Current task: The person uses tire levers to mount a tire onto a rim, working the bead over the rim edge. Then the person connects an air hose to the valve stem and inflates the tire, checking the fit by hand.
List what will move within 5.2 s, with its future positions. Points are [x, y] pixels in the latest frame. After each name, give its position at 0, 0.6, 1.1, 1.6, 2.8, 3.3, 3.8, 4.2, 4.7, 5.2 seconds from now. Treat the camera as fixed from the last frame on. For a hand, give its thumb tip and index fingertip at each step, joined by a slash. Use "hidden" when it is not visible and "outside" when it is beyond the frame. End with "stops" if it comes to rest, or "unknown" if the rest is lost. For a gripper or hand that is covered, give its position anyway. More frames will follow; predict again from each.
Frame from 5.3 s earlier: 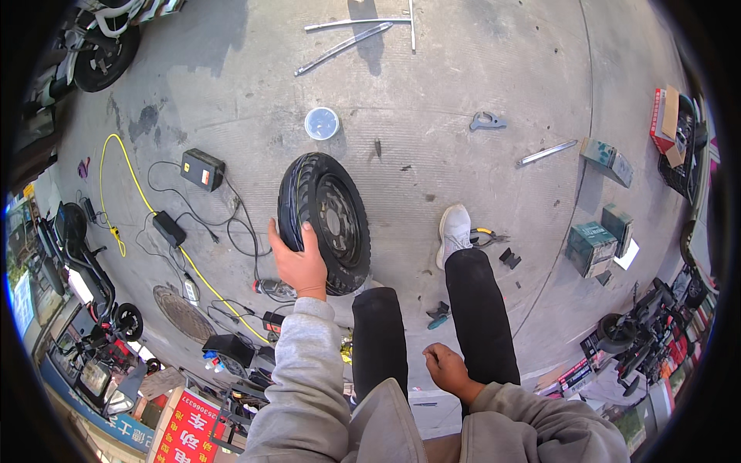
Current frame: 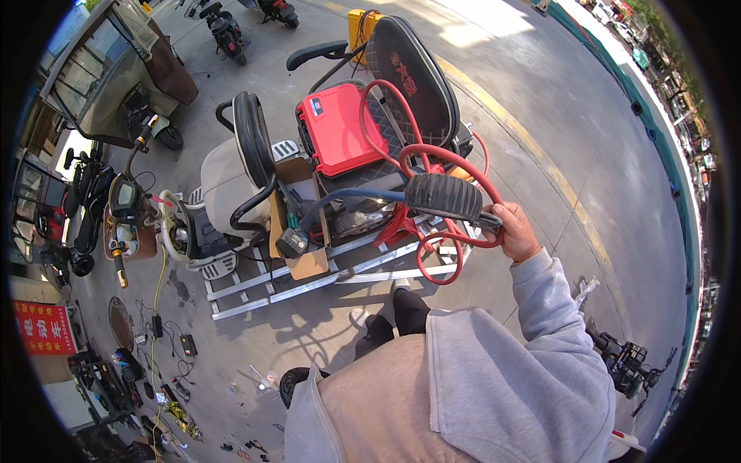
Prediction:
black tire on steel rim: hidden [340, 450] [331, 424] [338, 409] [332, 386] [336, 379] stops
tire inflator gauge with air hose: [446, 197] [386, 368] [367, 349] [404, 314] [367, 357] stops
right hand: [494, 204]/[477, 217] [427, 346]/[425, 343] [401, 346]/[402, 343] [412, 320]/[407, 311] [356, 377]/[349, 374] [357, 379]/[349, 376] [359, 382]/[358, 379] [358, 383]/[356, 380] stops

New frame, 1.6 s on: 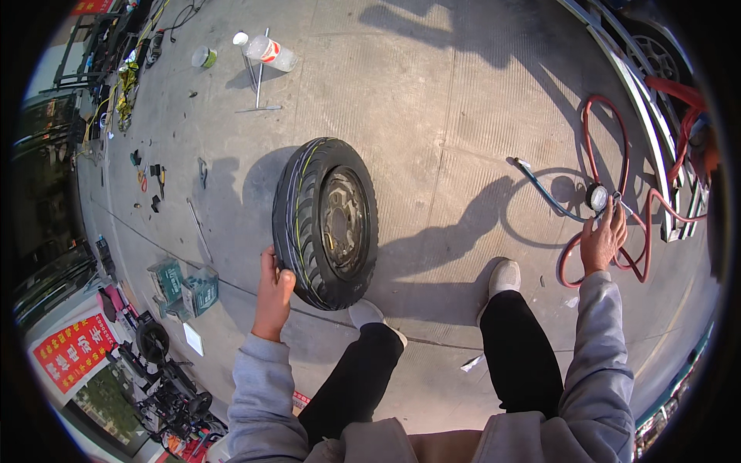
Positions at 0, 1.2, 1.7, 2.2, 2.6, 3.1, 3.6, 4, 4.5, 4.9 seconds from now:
black tire on steel rim: [328, 223] [359, 171] [379, 169] stops
tire inflator gauge with air hose: [599, 199] [528, 183] [518, 186] [513, 180] [503, 181] [498, 184] [498, 182] [502, 183] [508, 174] [512, 173]
left hand: [293, 260]/[281, 235] [310, 223]/[333, 203] [351, 219]/[341, 217] [381, 211]/[383, 206] [382, 211]/[382, 206] [381, 210]/[383, 206] [385, 215]/[381, 196] [385, 210]/[382, 199] [359, 212]/[323, 210] [373, 210]/[350, 219]
right hand: [593, 220]/[612, 199] [446, 199]/[439, 175] [430, 204]/[427, 180] [412, 215]/[419, 207] [408, 215]/[412, 206] [404, 214]/[409, 207] [401, 211]/[400, 201] [404, 217]/[397, 186] [535, 203]/[541, 173] [541, 205]/[542, 176]

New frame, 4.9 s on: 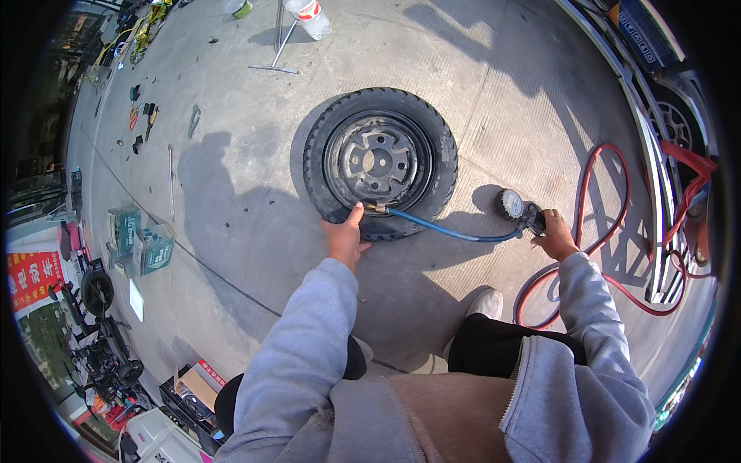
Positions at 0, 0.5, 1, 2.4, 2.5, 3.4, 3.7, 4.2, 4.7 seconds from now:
black tire on steel rim: [380, 163] [379, 162] [367, 150] [333, 144] [334, 137] [323, 127] [328, 129] [363, 154] [345, 138]
tire inflator gauge with air hose: [512, 205] [509, 204] [500, 217] [429, 212] [426, 209] [395, 215] [410, 214] [415, 229] [412, 218]
left hand: [362, 204]/[333, 210] [361, 203]/[336, 208] [307, 183]/[323, 175] [261, 105]/[293, 115] [262, 97]/[296, 109] [241, 83]/[280, 95] [251, 136]/[281, 129] [264, 83]/[293, 104] [250, 83]/[291, 93]
right hand: [535, 243]/[542, 215] [534, 237]/[541, 217] [527, 250]/[536, 227] [472, 245]/[478, 217] [470, 242]/[477, 215] [434, 252]/[440, 235] [446, 250]/[456, 236] [464, 265]/[467, 240] [454, 257]/[462, 241]

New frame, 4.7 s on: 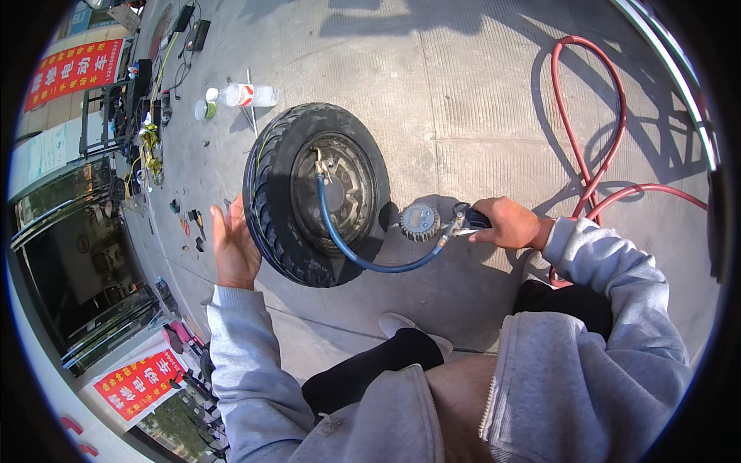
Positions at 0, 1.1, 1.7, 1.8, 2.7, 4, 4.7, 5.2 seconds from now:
black tire on steel rim: [317, 194] [323, 202] [284, 242] [293, 241] [335, 227] [341, 225] [356, 224] [346, 243]
tire inflator gauge with air hose: [420, 221] [412, 225] [409, 227] [408, 224] [300, 297] [265, 279] [279, 294] [279, 294]
left hand: [222, 208]/[258, 188] [232, 195]/[258, 178] [219, 247]/[252, 221] [226, 248]/[257, 225] [289, 253]/[288, 250] [344, 203]/[347, 203] [296, 234]/[289, 240] [285, 265]/[299, 253]
right hand: [475, 241]/[480, 220] [480, 244]/[486, 216] [493, 260]/[492, 233] [494, 262]/[491, 236] [437, 245]/[446, 224] [430, 259]/[435, 230] [434, 205]/[461, 188] [360, 159]/[363, 172]

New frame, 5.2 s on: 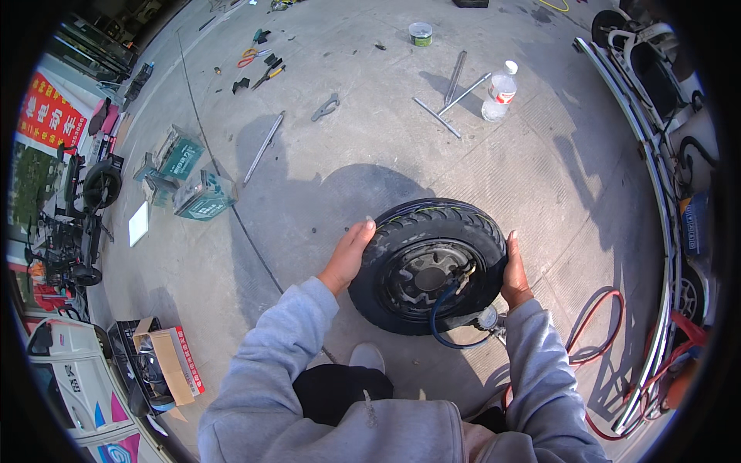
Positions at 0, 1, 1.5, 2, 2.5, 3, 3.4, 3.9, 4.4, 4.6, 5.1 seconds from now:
black tire on steel rim: [428, 266] [455, 239] [474, 256] [437, 264] [502, 241] [444, 255] [537, 237] [453, 259] [512, 232] [474, 244] [429, 259]
left hand: [370, 223]/[380, 226] [389, 192]/[400, 216] [400, 229]/[421, 232] [408, 276]/[402, 237] [412, 331]/[409, 233] [392, 220]/[401, 237] [329, 249]/[388, 219] [447, 248]/[430, 203] [463, 323]/[437, 201] [421, 273]/[420, 212] [418, 237]/[410, 214]
right hand: [513, 234]/[486, 236] [533, 200]/[513, 206] [530, 205]/[531, 201] [512, 198]/[490, 201] [592, 183]/[570, 176] [511, 186]/[490, 188] [659, 169]/[626, 152] [513, 200]/[489, 174] [604, 160]/[580, 150] [497, 198]/[507, 165] [488, 168]/[479, 163]

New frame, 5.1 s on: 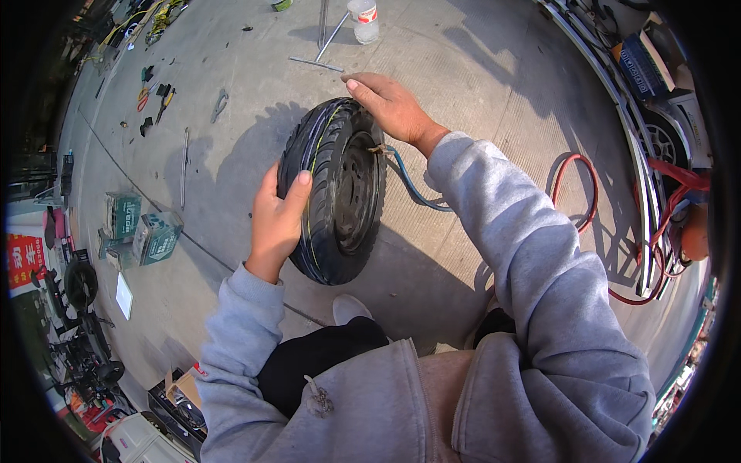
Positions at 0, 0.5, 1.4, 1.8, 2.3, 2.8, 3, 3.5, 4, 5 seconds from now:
black tire on steel rim: [333, 191] [329, 161] [382, 201] [382, 172] [323, 177] [333, 205] stops
tire inflator gauge with air hose: [431, 200] [431, 200] [431, 200] [431, 200] [431, 200] [420, 168] [413, 168] [396, 178] [405, 178] [405, 199]
left hand: [304, 176]/[299, 160] [295, 296]/[238, 175] [327, 225]/[324, 202] [290, 202]/[288, 155] [281, 197]/[250, 172] [302, 234]/[285, 232] [307, 229]/[280, 206] [309, 216]/[305, 206] stops
right hand: [348, 83]/[347, 83] [343, 62]/[348, 36] [358, 110]/[377, 109] [308, 133]/[299, 116] [463, 228]/[486, 201] [474, 214]/[485, 199] [460, 213]/[481, 199] [448, 219]/[468, 202] [450, 221]/[469, 202] [452, 231]/[466, 220]

